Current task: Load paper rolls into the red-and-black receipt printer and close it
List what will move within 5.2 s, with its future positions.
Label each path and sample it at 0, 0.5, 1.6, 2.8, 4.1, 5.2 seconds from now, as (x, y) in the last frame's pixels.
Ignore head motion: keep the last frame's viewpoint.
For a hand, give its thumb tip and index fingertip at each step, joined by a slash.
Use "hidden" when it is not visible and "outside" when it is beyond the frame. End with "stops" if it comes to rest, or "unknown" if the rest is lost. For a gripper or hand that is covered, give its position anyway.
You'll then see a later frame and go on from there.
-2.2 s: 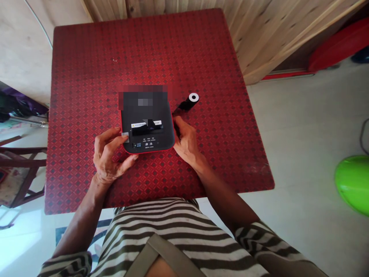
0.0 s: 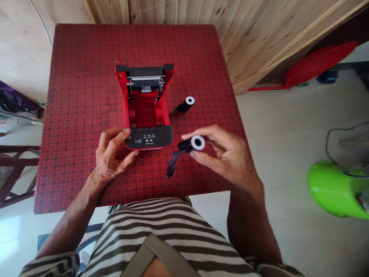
dark paper roll with white ends: (191, 144) (178, 155) stops
dark paper roll with white ends: (187, 104) (187, 104) (144, 115) (145, 119) hidden hidden
left hand: (138, 151)/(129, 132) (139, 152)/(129, 130) (138, 152)/(130, 131) (136, 110)/(112, 45) (148, 156)/(143, 120) (139, 150)/(128, 133)
right hand: (188, 152)/(188, 138) (186, 149)/(188, 130) (150, 117)/(141, 114) (147, 130)/(145, 135) (176, 115)/(168, 112) (166, 116)/(165, 123)

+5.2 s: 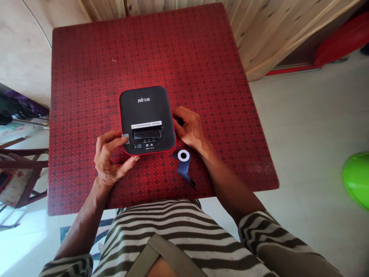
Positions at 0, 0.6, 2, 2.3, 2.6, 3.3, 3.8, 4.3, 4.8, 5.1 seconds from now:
dark paper roll with white ends: (183, 157) (183, 157) (183, 157) (183, 157) (183, 157) (146, 118) (150, 119) (143, 124) (143, 124) hidden
dark paper roll with white ends: hidden (146, 122) (188, 100) stops
left hand: (139, 155)/(126, 139) (138, 155)/(126, 140) (138, 156)/(127, 139) (138, 156)/(127, 139) (138, 155)/(127, 140) (138, 156)/(128, 139) (139, 157)/(128, 138) (137, 159)/(127, 140) (114, 86)/(107, 39) (132, 157)/(140, 120)
right hand: (167, 117)/(167, 123) (170, 113)/(168, 118) (182, 102)/(187, 96) (187, 110)/(193, 92) (190, 160)/(178, 148) (149, 121)/(138, 120) (149, 117)/(143, 119) (144, 136)/(136, 132) (151, 141)/(147, 142) (157, 142)/(150, 146)

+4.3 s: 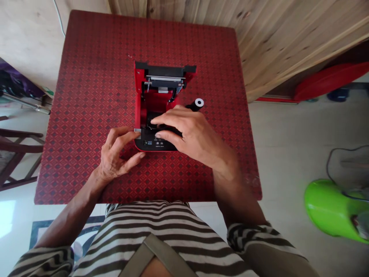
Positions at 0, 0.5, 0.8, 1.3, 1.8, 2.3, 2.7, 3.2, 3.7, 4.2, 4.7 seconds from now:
dark paper roll with white ends: (157, 121) (159, 121) hidden hidden hidden hidden hidden hidden (158, 119) (158, 117) (223, 134)
left hand: (143, 155)/(139, 134) (147, 77)/(146, 30) (149, 150)/(157, 116) (153, 159)/(159, 124) (149, 154)/(142, 124) (145, 152)/(139, 130) (144, 153)/(138, 133) (145, 152)/(134, 132) (145, 152)/(138, 131) stops
right hand: (156, 132)/(149, 128) (164, 139)/(160, 139) (171, 140)/(161, 143) (169, 142)/(166, 136) (185, 130)/(179, 129) (177, 133)/(172, 132) (177, 132)/(173, 133) (176, 132)/(172, 133) (171, 115)/(163, 115) (157, 115)/(152, 116) (208, 144)/(220, 126)

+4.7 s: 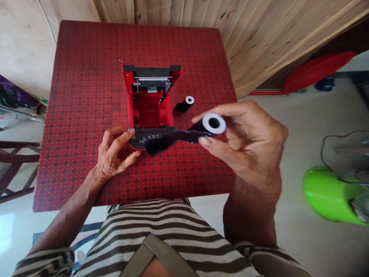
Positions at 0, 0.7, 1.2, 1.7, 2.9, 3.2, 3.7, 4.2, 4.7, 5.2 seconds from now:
dark paper roll with white ends: (208, 126) (181, 156) stops
dark paper roll with white ends: (187, 103) (187, 103) (189, 101) (151, 117) (150, 120) (151, 120) hidden hidden hidden hidden
left hand: (140, 152)/(134, 131) (145, 153)/(135, 127) (145, 153)/(135, 127) (145, 153)/(132, 126) (131, 92)/(117, 31) (139, 109)/(146, 85) (149, 157)/(152, 122) (151, 158)/(150, 124) (140, 155)/(135, 137) (140, 151)/(133, 134)
right hand: (196, 137)/(205, 119) (187, 155)/(186, 139) (185, 106)/(186, 100) (154, 120)/(145, 119) (153, 129)/(149, 136) (156, 135)/(150, 138) (156, 136)/(152, 137) (157, 137)/(151, 138) (177, 123)/(172, 122) (169, 127)/(166, 125)

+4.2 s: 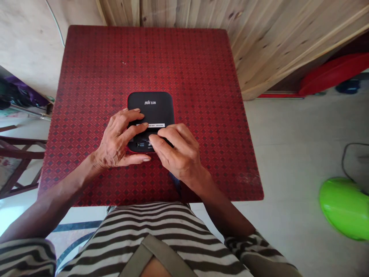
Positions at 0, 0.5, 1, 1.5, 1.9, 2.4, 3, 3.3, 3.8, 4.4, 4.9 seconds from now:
dark paper roll with white ends: (180, 161) (180, 161) (180, 161) (180, 161) (180, 161) (180, 161) (180, 161) (180, 161) (180, 161) (182, 159) (150, 117)
dark paper roll with white ends: hidden hidden hidden hidden (149, 121) (149, 118) (157, 115) (201, 103) (194, 112) stops
left hand: (148, 162)/(149, 127) (139, 157)/(133, 140) (139, 154)/(132, 137) stops
right hand: (155, 141)/(149, 141) (178, 126)/(173, 125) (169, 130)/(167, 128) (170, 129)/(167, 128) (180, 122)/(175, 122) (149, 115)/(143, 117) (157, 121)/(152, 116) (193, 110)/(205, 101) (192, 121)/(203, 106) (181, 165)/(179, 154) (149, 117)/(143, 121)

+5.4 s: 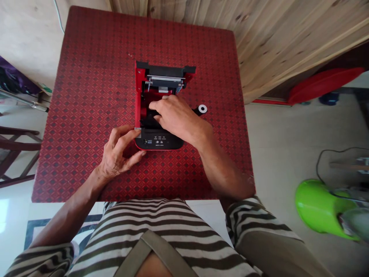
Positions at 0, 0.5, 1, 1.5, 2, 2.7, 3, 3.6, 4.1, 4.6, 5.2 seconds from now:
dark paper roll with white ends: (157, 117) (157, 119) hidden hidden hidden hidden hidden (157, 117) (157, 117) (156, 114) (210, 137)
left hand: (145, 151)/(140, 130) (141, 114)/(132, 66) (154, 138)/(161, 111) (155, 159)/(159, 122) (150, 158)/(146, 122) (145, 150)/(141, 132) (145, 150)/(139, 132) (144, 150)/(138, 131) (147, 153)/(140, 129) stops
right hand: (155, 114)/(150, 117) (157, 133)/(152, 131) (164, 134)/(156, 139) (166, 133)/(160, 138) (180, 132)/(184, 126) (185, 131)/(171, 128) (184, 131)/(171, 130) (183, 131)/(170, 129) (154, 112)/(150, 116) (150, 118)/(150, 117) (201, 142)/(210, 133)

